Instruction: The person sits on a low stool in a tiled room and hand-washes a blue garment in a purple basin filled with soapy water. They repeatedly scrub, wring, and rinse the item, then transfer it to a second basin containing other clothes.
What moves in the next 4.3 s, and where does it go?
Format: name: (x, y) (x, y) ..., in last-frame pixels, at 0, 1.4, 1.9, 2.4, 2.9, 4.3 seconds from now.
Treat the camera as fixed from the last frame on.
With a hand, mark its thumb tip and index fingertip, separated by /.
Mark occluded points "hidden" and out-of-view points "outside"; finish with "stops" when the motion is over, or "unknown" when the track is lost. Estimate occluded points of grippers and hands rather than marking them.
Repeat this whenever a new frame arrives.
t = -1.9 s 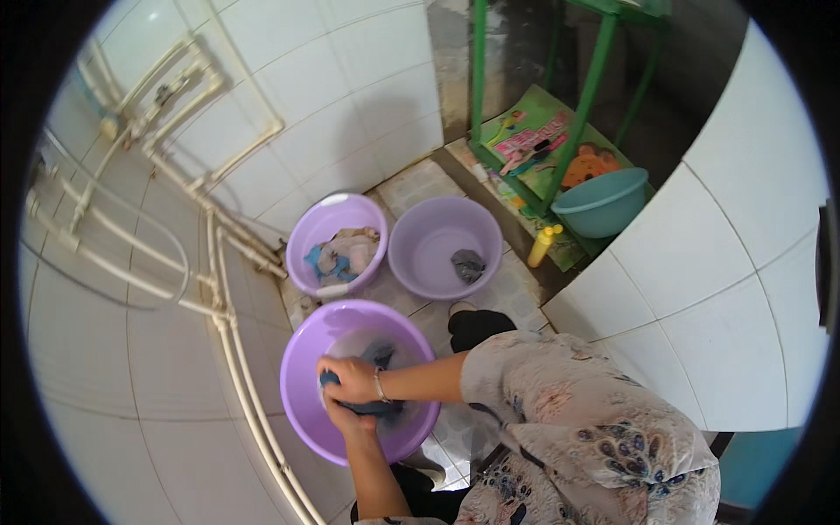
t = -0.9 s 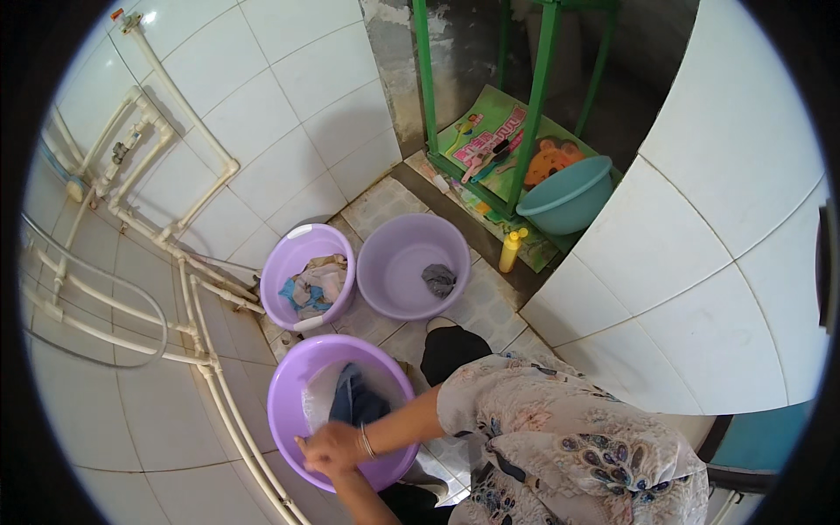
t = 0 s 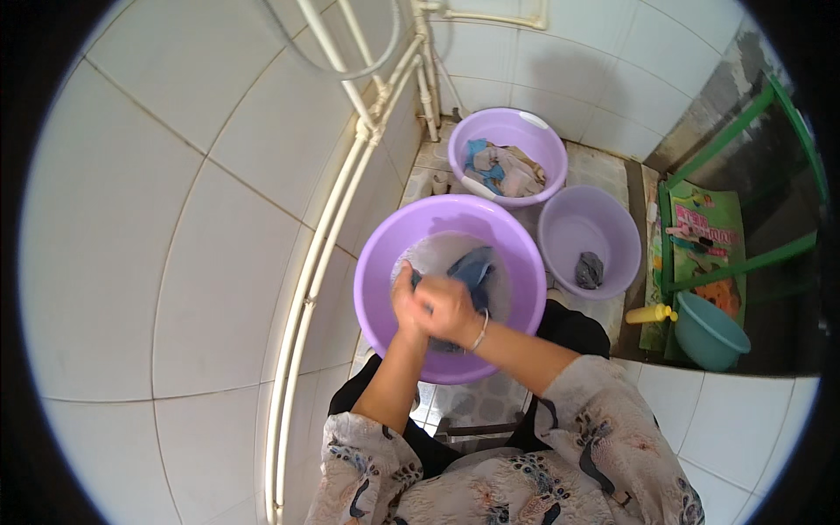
blue towel: (462, 278) (457, 287) (476, 264) (460, 299) (462, 301) (451, 285)
left hand: (406, 274)/(421, 273) (441, 268)/(443, 264) (426, 254)/(442, 257) (449, 259)/(463, 265) (434, 260)/(449, 259) (421, 251)/(443, 252)
right hand: (408, 298)/(423, 298) (458, 268)/(459, 258) (438, 265)/(445, 267) (453, 238)/(461, 245) (438, 254)/(451, 262) (451, 229)/(455, 239)

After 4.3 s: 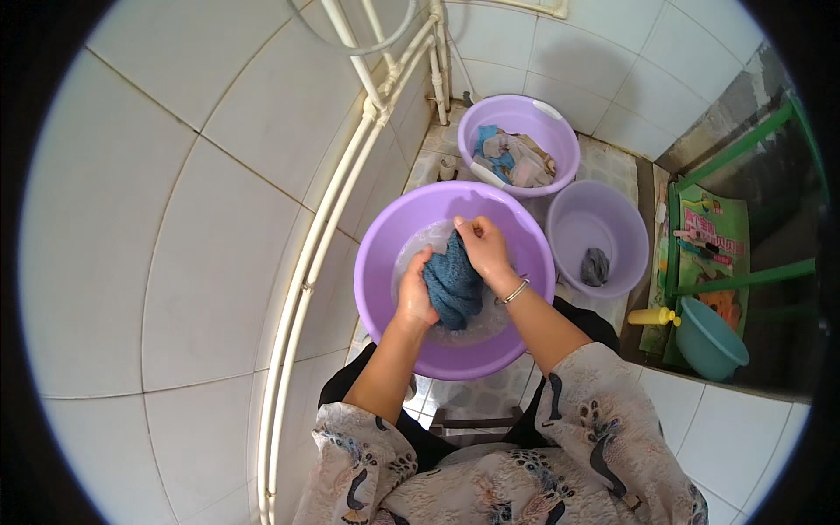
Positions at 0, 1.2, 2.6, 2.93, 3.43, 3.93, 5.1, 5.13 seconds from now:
blue towel: (453, 283) (462, 274) (458, 285) (456, 297) (469, 296) (468, 273) (447, 293) (450, 298)
left hand: (423, 246)/(447, 248) (412, 250)/(429, 254) (414, 246)/(432, 248) (434, 273)/(426, 265) (443, 249)/(455, 253) (418, 247)/(429, 249) (427, 268)/(412, 261) (429, 271)/(414, 263)
right hand: (456, 224)/(459, 234) (411, 285)/(427, 281) (463, 222)/(470, 232) (462, 262)/(468, 250) (457, 243)/(465, 253) (427, 274)/(437, 280) (452, 266)/(464, 248) (453, 273)/(464, 254)

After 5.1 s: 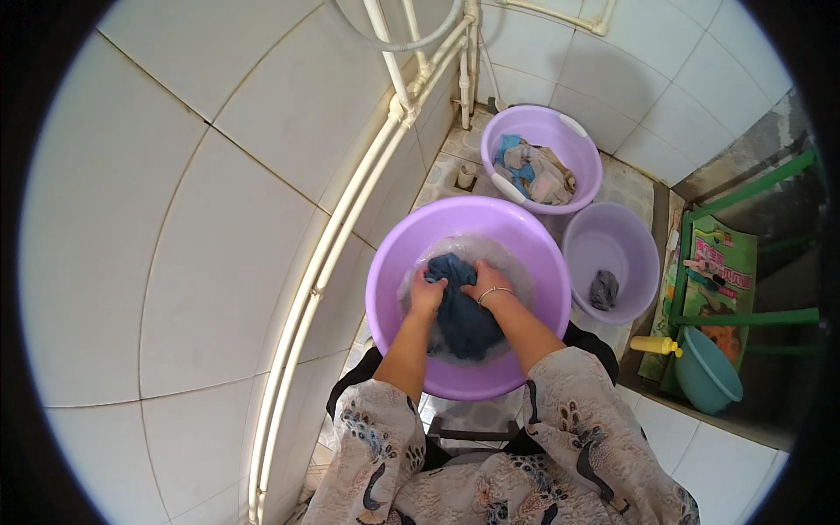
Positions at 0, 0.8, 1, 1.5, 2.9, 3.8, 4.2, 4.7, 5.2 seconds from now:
blue towel: (461, 308) (478, 320) (465, 310) (483, 310) (466, 288) (485, 312) (463, 313) (471, 296) (477, 316)
left hand: (442, 280)/(428, 269) (451, 281)/(468, 285) (455, 271)/(451, 267) (476, 290)/(473, 282) (424, 273)/(413, 268) (469, 279)/(468, 280) (442, 285)/(424, 274) (447, 260)/(461, 256) (464, 264)/(475, 270)
right hand: (467, 284)/(479, 265) (494, 261)/(492, 271) (467, 288)/(482, 293) (499, 246)/(503, 257) (497, 257)/(505, 246) (493, 262)/(503, 257) (482, 283)/(487, 271) (472, 299)/(489, 264) (469, 278)/(479, 269)

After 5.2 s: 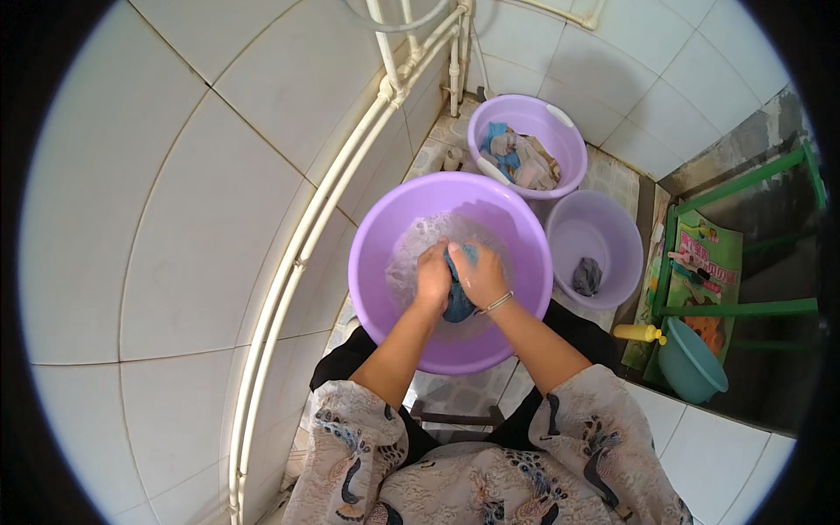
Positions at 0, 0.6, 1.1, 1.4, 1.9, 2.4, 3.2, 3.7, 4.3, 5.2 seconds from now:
blue towel: (457, 291) (447, 257) (449, 257) (457, 277) (433, 289) (438, 292) (447, 285) (442, 287) (453, 287) (451, 187)
left hand: (444, 240)/(456, 247) (426, 291)/(421, 258) (436, 292)/(438, 268) (428, 272)/(437, 260) (416, 259)/(422, 256) (431, 295)/(431, 271) (432, 281)/(438, 275) (427, 251)/(434, 252) (399, 287)/(399, 277) (110, 49)/(148, 24)
right hand: (449, 252)/(459, 246) (461, 307)/(465, 295) (471, 276)/(470, 274) (481, 252)/(479, 259) (458, 261)/(457, 257) (450, 279)/(459, 278) (464, 246)/(457, 264) (459, 272)/(456, 257) (511, 255)/(506, 259) unknown

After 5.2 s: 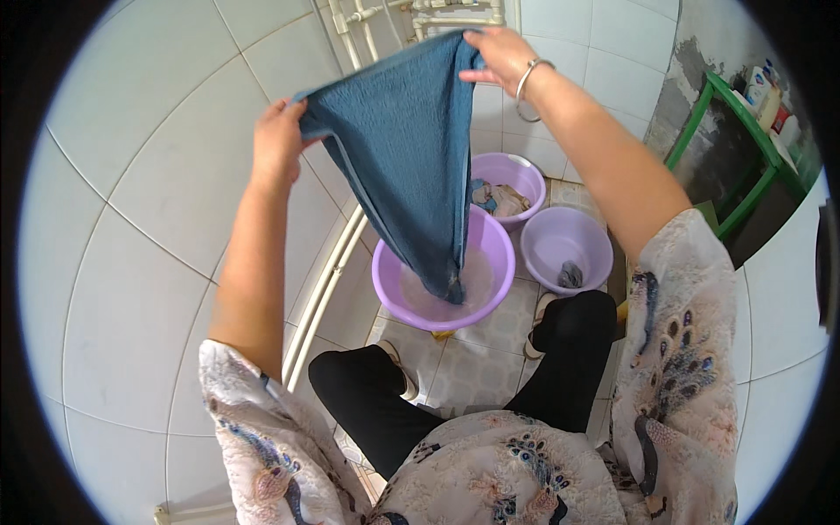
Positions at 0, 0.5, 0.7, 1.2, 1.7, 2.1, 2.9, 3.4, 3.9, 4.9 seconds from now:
blue towel: (407, 151) (390, 128) (418, 167) (454, 286) (463, 301) (467, 281) (469, 275) (455, 253) (435, 258) (484, 257)
left hand: (303, 101)/(312, 99) (248, 30)/(256, 29) (306, 114)/(309, 117) (431, 286)/(433, 272) (441, 303)/(448, 290) (413, 265)/(416, 263) (445, 266)/(453, 269) (433, 222)/(448, 218) (373, 231)/(397, 220) (426, 256)/(434, 248)
right hand: (464, 33)/(462, 36) outside (459, 54)/(464, 67) (470, 264)/(465, 255) (488, 302)/(472, 270) (505, 242)/(510, 250) (467, 307)/(460, 303) (470, 287)/(461, 244) (478, 265)/(469, 253) (506, 232)/(488, 213)

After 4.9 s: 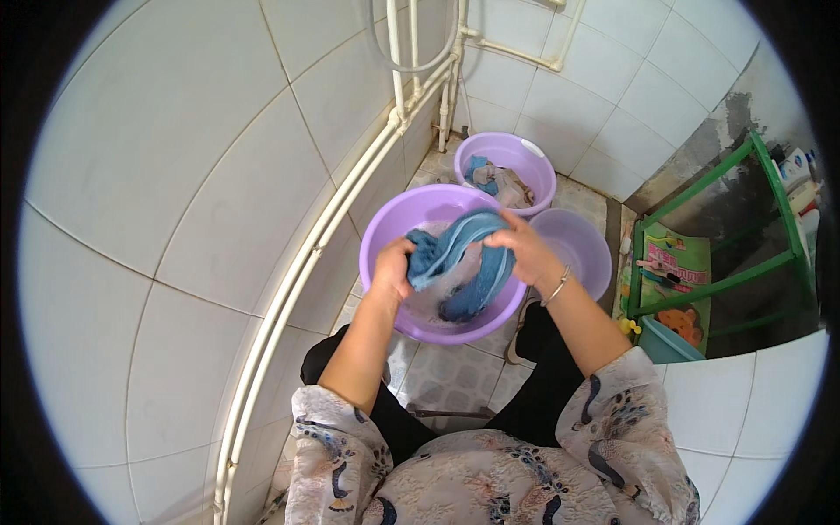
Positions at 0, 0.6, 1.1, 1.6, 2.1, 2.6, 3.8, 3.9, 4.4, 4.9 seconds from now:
blue towel: (466, 256) (438, 288) (444, 277) (445, 289) (448, 282) (440, 268) (439, 267) (441, 282) (439, 279) (438, 263)
left hand: (414, 245)/(423, 239) (413, 270)/(399, 265) (416, 242)/(424, 240) (420, 245)/(430, 252) (412, 256)/(414, 259) (423, 239)/(435, 247) (416, 234)/(433, 242) (424, 235)/(441, 244) (418, 253)/(412, 251) (421, 241)/(431, 249)
right hand: (489, 239)/(478, 219) (457, 263)/(464, 244) (440, 266)/(453, 256) (433, 242)/(438, 247) (454, 248)/(456, 246) (427, 265)/(437, 264) (427, 266)/(438, 263) (433, 259)/(441, 255) (442, 265)/(450, 255) (422, 271)/(435, 270)

